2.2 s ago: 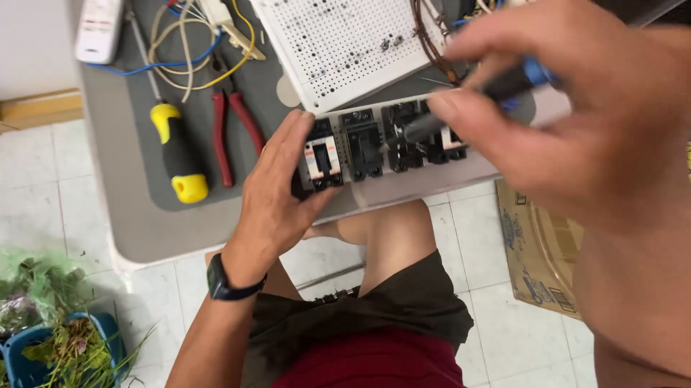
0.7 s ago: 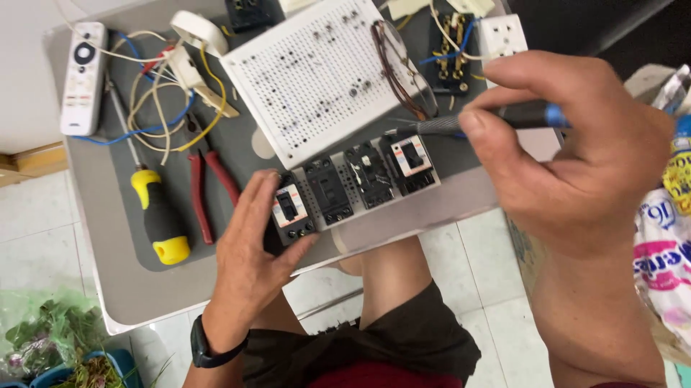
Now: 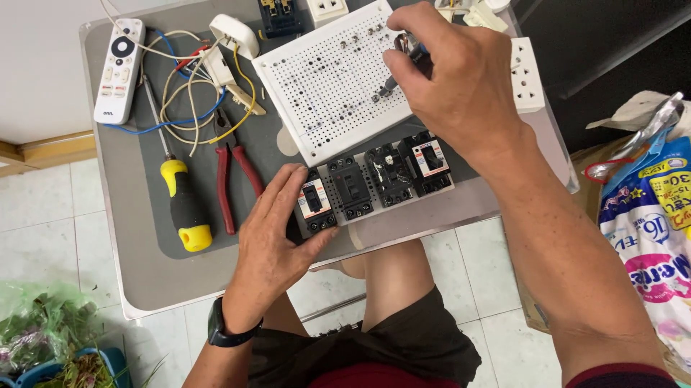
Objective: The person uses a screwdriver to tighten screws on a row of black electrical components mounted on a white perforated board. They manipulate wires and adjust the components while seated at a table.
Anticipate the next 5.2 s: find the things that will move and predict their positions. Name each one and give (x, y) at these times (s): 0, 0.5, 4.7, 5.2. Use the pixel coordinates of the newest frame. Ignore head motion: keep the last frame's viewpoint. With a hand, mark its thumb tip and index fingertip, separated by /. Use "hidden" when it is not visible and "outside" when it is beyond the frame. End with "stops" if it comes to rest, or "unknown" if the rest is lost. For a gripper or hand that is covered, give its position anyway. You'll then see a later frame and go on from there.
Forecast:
black precision screwdriver with blue cap: (404, 71) (385, 70) hidden (386, 64)
left hand: (333, 229)/(301, 172) (331, 230)/(303, 170) (344, 221)/(305, 178) (337, 231)/(310, 189)

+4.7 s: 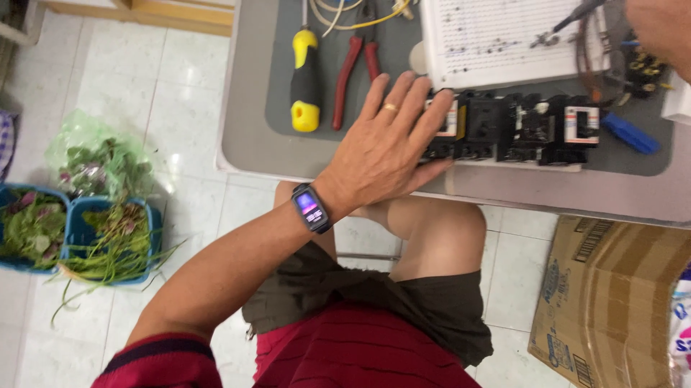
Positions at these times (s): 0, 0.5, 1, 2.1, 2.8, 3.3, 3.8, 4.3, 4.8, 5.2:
black precision screwdriver with blue cap: hidden outside outside outside (611, 2) (621, 1) (642, 63) (668, 140) (670, 146) (655, 145)

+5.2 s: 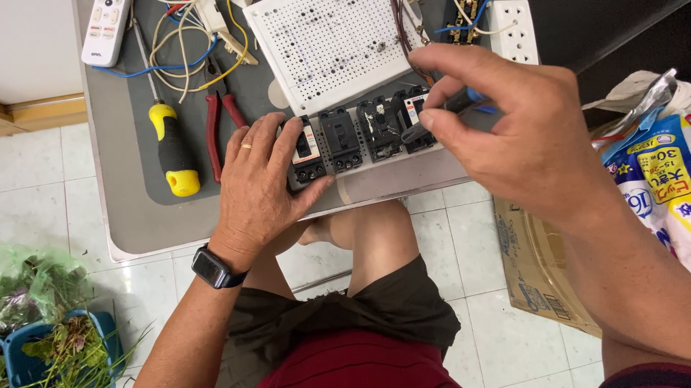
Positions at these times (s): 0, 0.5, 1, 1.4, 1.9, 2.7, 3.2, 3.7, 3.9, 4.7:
black precision screwdriver with blue cap: (441, 114) (431, 123) (440, 123) (443, 126) (449, 130) (428, 128) (420, 123) (415, 125) (413, 128) (407, 132)
left hand: (330, 175)/(298, 123) (330, 175)/(297, 123) (340, 188)/(308, 131) (386, 150)/(379, 149) (391, 152)/(370, 151) (347, 182)/(318, 134) (338, 179)/(290, 114) (341, 185)/(296, 116) (340, 186)/(298, 117) (336, 181)/(300, 119)
right hand: (428, 107)/(418, 60) (425, 116)/(411, 72) (431, 115)/(434, 72) (432, 116)/(438, 78) (439, 119)/(446, 79) (408, 129)/(388, 87) (384, 119)/(393, 100) (385, 119)/(375, 90) (387, 123)/(363, 96) (389, 126)/(346, 90)

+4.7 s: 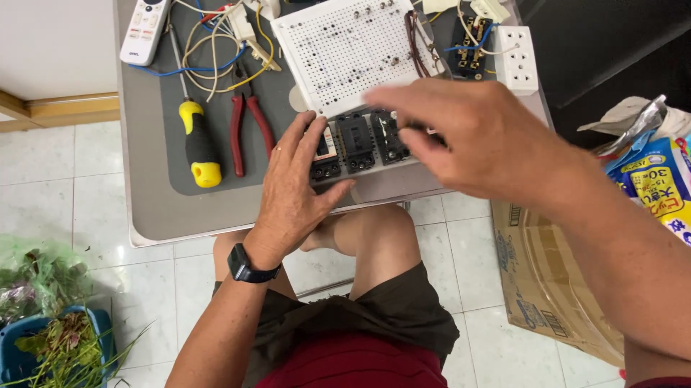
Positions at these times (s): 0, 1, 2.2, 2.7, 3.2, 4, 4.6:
black precision screwdriver with blue cap: (423, 129) (420, 119) (419, 116) (421, 114) (425, 123) (418, 123) (405, 117)
right hand: (407, 125)/(372, 90) (399, 111)/(410, 104) (396, 110)/(396, 101) (394, 106)/(396, 87) (401, 129)/(388, 88) (397, 129)/(376, 78) (377, 117)/(363, 69)

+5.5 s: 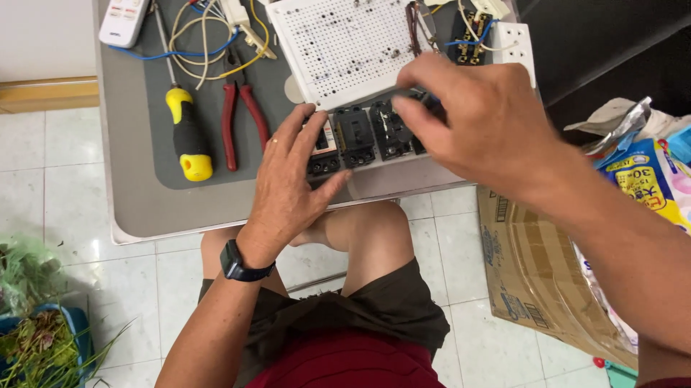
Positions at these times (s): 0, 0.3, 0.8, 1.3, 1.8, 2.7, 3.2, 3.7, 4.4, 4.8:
black precision screwdriver with blue cap: (425, 106) (421, 111) (425, 102) (422, 105) (439, 111) (434, 102) (435, 108) outside (434, 13) (431, 8)
right hand: (404, 104)/(405, 85) (406, 112)/(387, 89) (403, 97)/(410, 61) (395, 112)/(407, 87) (424, 125)/(420, 86) (414, 119)/(420, 83) (411, 119)/(430, 102) outside outside outside

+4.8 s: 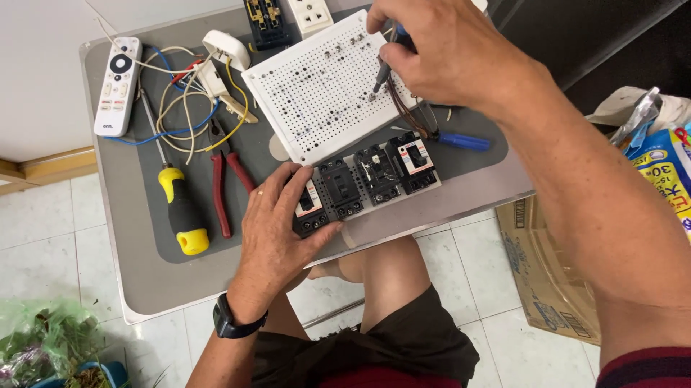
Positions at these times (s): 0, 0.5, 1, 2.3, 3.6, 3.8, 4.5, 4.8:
black precision screwdriver with blue cap: (391, 58) (389, 60) (386, 60) (389, 64) (389, 64) (388, 62) (446, 89) (481, 105)
right hand: (391, 48)/(381, 29) (380, 46)/(382, 31) (387, 42)/(358, 15) (397, 49)/(369, 26) (396, 52)/(365, 19) (383, 50)/(370, 17) unknown

